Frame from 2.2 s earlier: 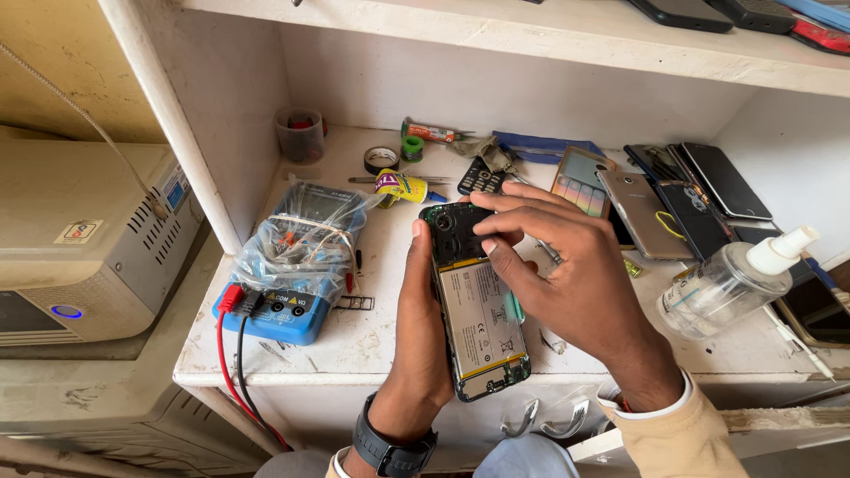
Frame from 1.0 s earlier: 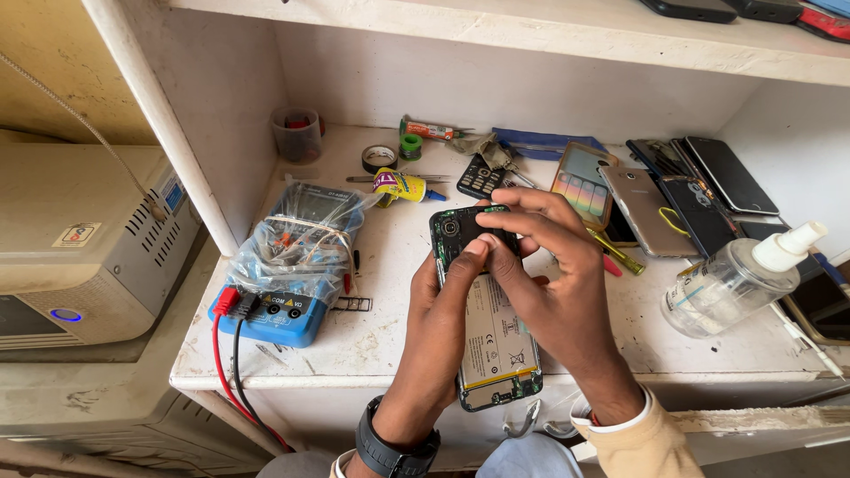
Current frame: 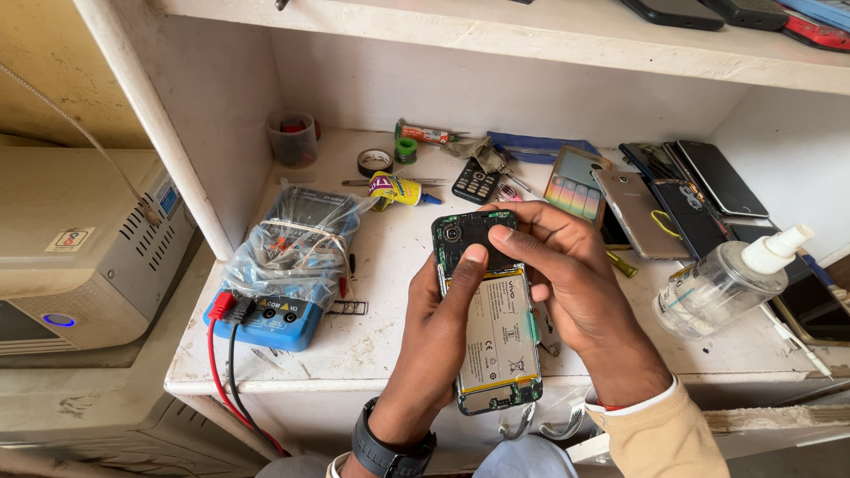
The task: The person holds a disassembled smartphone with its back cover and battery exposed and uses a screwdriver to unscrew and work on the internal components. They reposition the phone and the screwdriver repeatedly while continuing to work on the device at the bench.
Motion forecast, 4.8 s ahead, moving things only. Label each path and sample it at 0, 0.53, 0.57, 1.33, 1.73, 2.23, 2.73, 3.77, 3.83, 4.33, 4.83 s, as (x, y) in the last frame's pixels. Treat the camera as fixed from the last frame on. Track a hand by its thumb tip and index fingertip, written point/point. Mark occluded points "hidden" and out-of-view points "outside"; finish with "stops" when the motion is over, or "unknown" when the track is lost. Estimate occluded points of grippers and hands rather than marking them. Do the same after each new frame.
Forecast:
opened smartphone with exposed battery: (487, 312) (490, 314) (490, 314) (492, 315) (490, 316) (494, 319) (490, 316) (444, 290) stops
silver precision screwdriver: (543, 250) (543, 250) (543, 250) (543, 250) (543, 250) (543, 250) (543, 250) (543, 250) (543, 250) (545, 252) (652, 271)
left hand: (474, 251)/(496, 242) (480, 258)/(499, 243) (480, 257)/(498, 241) (487, 259)/(503, 233) (483, 262)/(500, 230) (486, 267)/(506, 225) (477, 261)/(496, 225) (412, 234)/(431, 214) stops
right hand: (500, 234)/(488, 215) (501, 241)/(490, 214) (501, 241)/(489, 214) (512, 257)/(494, 211) (513, 262)/(496, 211) (520, 268)/(509, 210) (514, 256)/(498, 211) (723, 293)/(698, 263) (679, 286)/(663, 261) (529, 250)/(531, 222) (654, 264)/(701, 232)

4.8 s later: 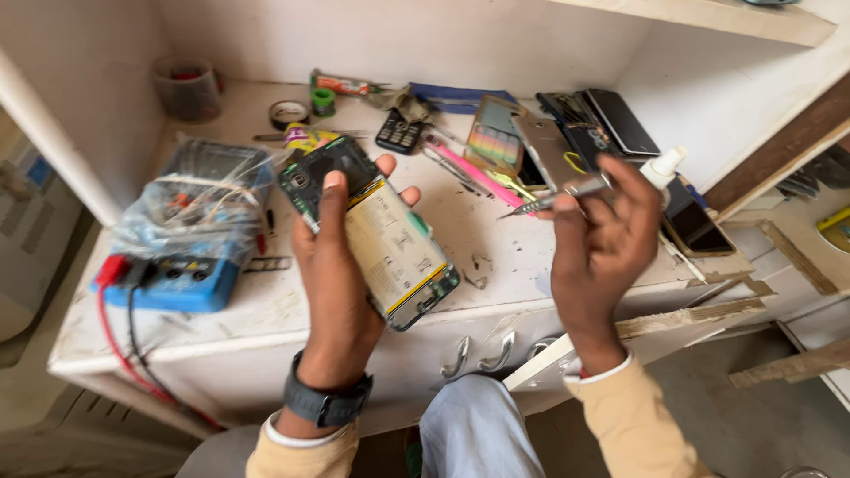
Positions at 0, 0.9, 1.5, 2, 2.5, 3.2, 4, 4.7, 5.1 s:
opened smartphone with exposed battery: (371, 232) (370, 232) (372, 232) (373, 234) (373, 234) (375, 233) (381, 240) (407, 250) (407, 250)
silver precision screwdriver: (560, 198) (567, 211) (564, 208) (563, 212) (567, 222) (567, 219) (514, 159) (488, 153) (481, 156)
left hand: (332, 174)/(353, 158) (336, 175)/(354, 157) (341, 174)/(361, 158) (341, 174)/(361, 158) (339, 176)/(360, 158) (347, 173)/(364, 159) (369, 193)/(381, 186) (379, 184)/(384, 162) (380, 188)/(380, 160)
right hand: (562, 192)/(599, 157) (572, 211)/(598, 176) (570, 206)/(607, 175) (573, 209)/(604, 177) (580, 220)/(610, 177) (580, 216)/(607, 180) (533, 160)/(572, 131) (507, 164)/(549, 146) (493, 169)/(533, 150)

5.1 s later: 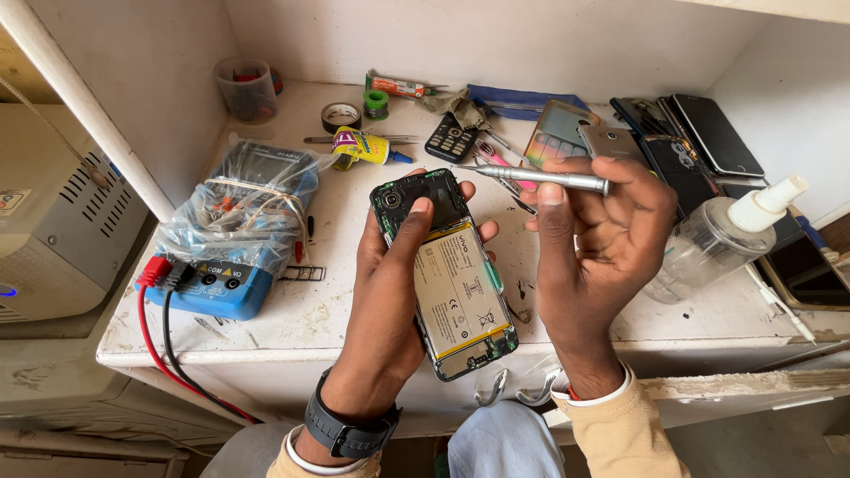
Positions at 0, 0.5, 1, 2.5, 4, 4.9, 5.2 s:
silver precision screwdriver: (537, 177) (531, 182) (530, 187) (524, 191) (590, 208) (584, 264) (531, 252)
right hand: (549, 191)/(601, 173) (545, 196)/(595, 178) (541, 201)/(591, 185) (542, 207)/(589, 198) (615, 215)/(667, 187) (589, 259)/(586, 243) (538, 255)/(537, 245)

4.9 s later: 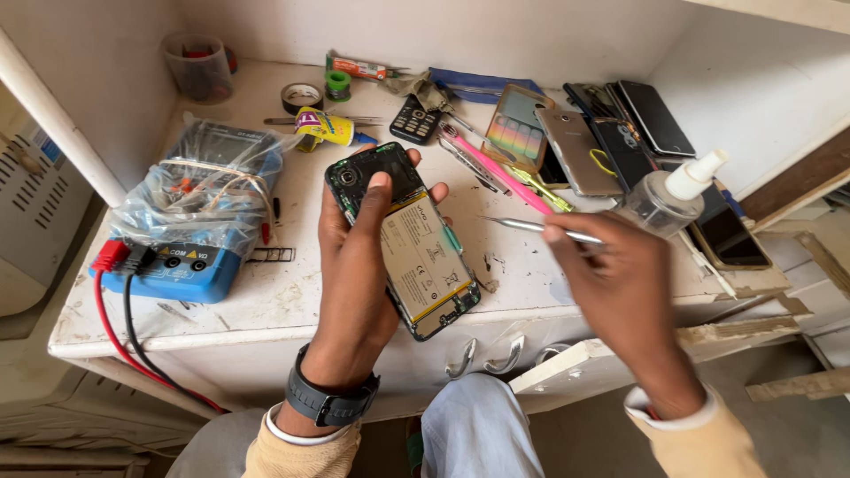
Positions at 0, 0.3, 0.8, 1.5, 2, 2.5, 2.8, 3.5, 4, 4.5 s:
opened smartphone with exposed battery: (404, 240) (401, 240) (403, 240) (419, 252) stops
silver precision screwdriver: (545, 230) (498, 222) (482, 231) stops
left hand: (381, 178)/(387, 161) (378, 178)/(387, 159) (378, 173)/(388, 158) (407, 187)/(409, 160) (413, 187)/(418, 159) (417, 185)/(419, 159) (421, 188)/(427, 162) (423, 192)/(427, 164) (421, 193)/(425, 167) (411, 187)/(415, 166)
right hand: (548, 231)/(545, 217) (502, 230)/(500, 221) (500, 262)/(490, 247) (453, 170)/(457, 163) (444, 164)/(440, 152) (449, 166)/(441, 149) (456, 169)/(446, 156) (461, 163)/(447, 153) (460, 159)/(450, 155) (487, 156)/(472, 138)

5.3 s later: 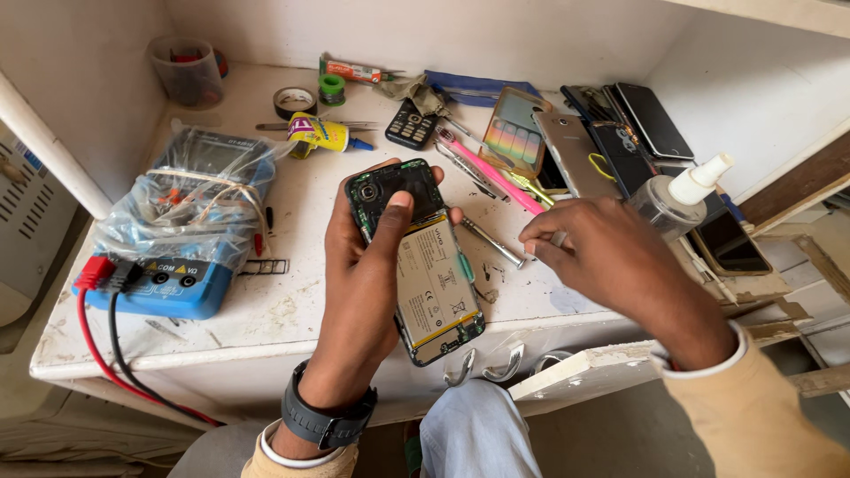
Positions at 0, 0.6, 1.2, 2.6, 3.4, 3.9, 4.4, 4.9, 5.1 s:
left hand: (402, 197)/(404, 168) (401, 195)/(406, 168) (404, 197)/(411, 174) (418, 200)/(422, 179) (417, 203)/(421, 180) (420, 203)/(423, 177) (412, 203)/(419, 181) (404, 199)/(419, 182) (407, 198)/(418, 179)
right hand: (533, 249)/(527, 238) (522, 255)/(521, 246) (480, 199)/(473, 191) (462, 196)/(458, 186) (460, 195)/(455, 185) (466, 192)/(460, 175) (467, 195)/(453, 170) (527, 183)/(530, 169) (559, 205)/(563, 200)

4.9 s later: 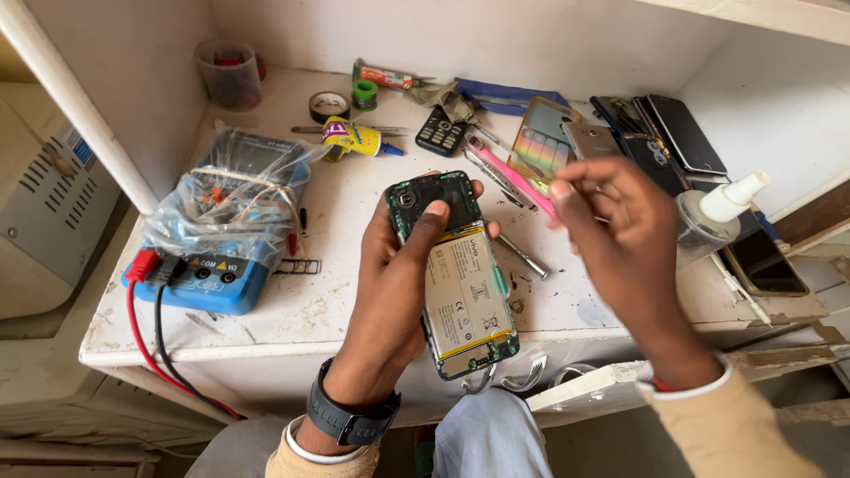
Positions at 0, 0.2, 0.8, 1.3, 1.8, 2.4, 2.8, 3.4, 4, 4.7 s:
left hand: (437, 206)/(451, 189) (440, 204)/(451, 186) (447, 206)/(452, 189) (454, 207)/(463, 189) (448, 213)/(450, 187) (457, 212)/(462, 202) (442, 215)/(435, 187) (444, 209)/(442, 179) stops
right hand: (559, 193)/(562, 180) (591, 217)/(596, 212) (621, 218)/(580, 220) (603, 217)/(549, 249) (601, 209)/(541, 248) (593, 215)/(537, 253) (618, 227)/(562, 247) (617, 246)/(594, 253) (635, 269)/(601, 273) (565, 282)/(559, 259)

